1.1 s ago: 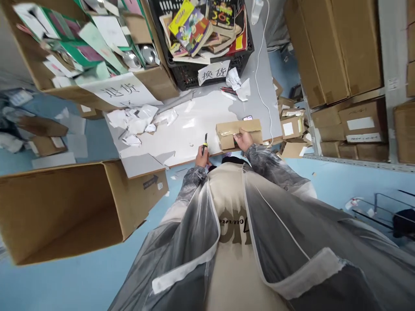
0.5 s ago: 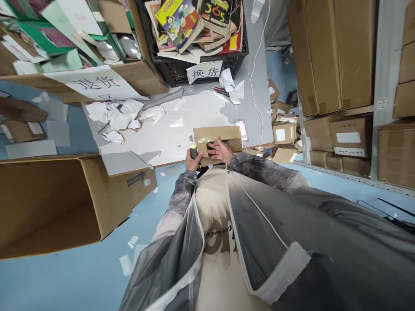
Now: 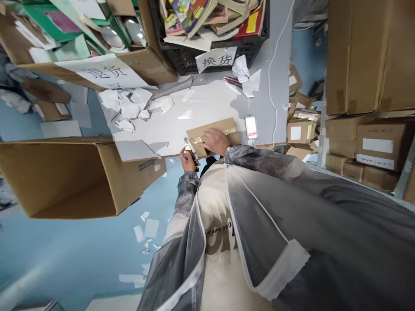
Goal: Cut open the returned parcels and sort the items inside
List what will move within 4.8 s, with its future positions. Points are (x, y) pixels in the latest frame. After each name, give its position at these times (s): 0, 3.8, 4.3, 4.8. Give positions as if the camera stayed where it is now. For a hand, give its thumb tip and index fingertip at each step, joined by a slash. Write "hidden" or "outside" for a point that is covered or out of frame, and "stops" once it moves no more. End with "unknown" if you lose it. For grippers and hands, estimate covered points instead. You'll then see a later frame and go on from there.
small taped cardboard parcel: (213, 138) (204, 140) (205, 117) (204, 103)
yellow and black utility knife: (189, 151) hidden (176, 105) (201, 102)
right hand: (200, 146)/(201, 142) (227, 133)/(226, 142) (218, 126)/(226, 110) (217, 111)/(221, 103)

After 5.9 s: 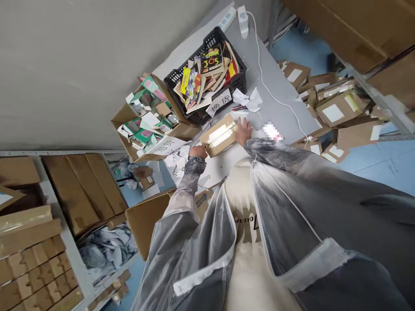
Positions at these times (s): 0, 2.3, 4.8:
small taped cardboard parcel: hidden (234, 139) (249, 133)
yellow and black utility knife: (202, 145) (223, 158) (210, 146)
left hand: (208, 150)/(204, 147) (228, 153)/(228, 157) (215, 146)/(216, 147)

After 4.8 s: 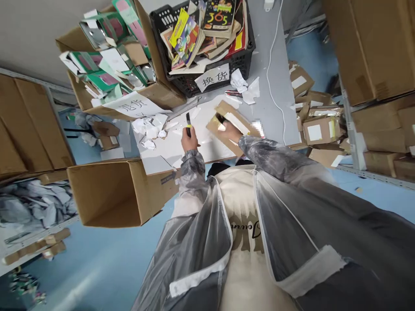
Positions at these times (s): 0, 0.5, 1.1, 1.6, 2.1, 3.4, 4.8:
small taped cardboard parcel: (233, 126) (224, 125) (210, 124) (212, 128) (212, 136) (207, 144) (197, 136)
yellow and black utility knife: (189, 125) (199, 158) (194, 142) (202, 153) (198, 149) (199, 158) (184, 162)
left hand: (194, 127)/(194, 129) (201, 157)/(204, 160) (207, 142)/(194, 138) (201, 154)/(202, 147) (198, 150)/(198, 144) (199, 162)/(201, 154) (183, 162)/(184, 156)

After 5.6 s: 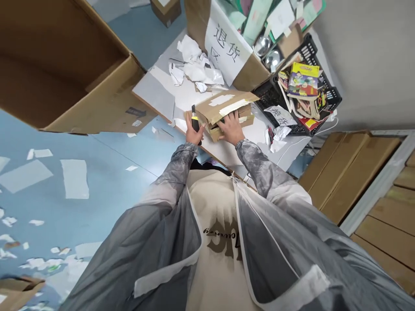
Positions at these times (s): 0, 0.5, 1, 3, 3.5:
small taped cardboard parcel: (224, 112) (218, 108) (226, 128) (227, 145) (228, 141)
yellow and black utility knife: (195, 119) (195, 131) (197, 131) hidden (205, 119)
left hand: (205, 120)/(192, 112) (197, 132)/(194, 131) (200, 133)/(195, 135) unknown
right hand: (212, 140)/(212, 118) (218, 131)/(214, 120) (220, 146)/(216, 134) (215, 161)/(214, 153) (208, 156)/(208, 157)

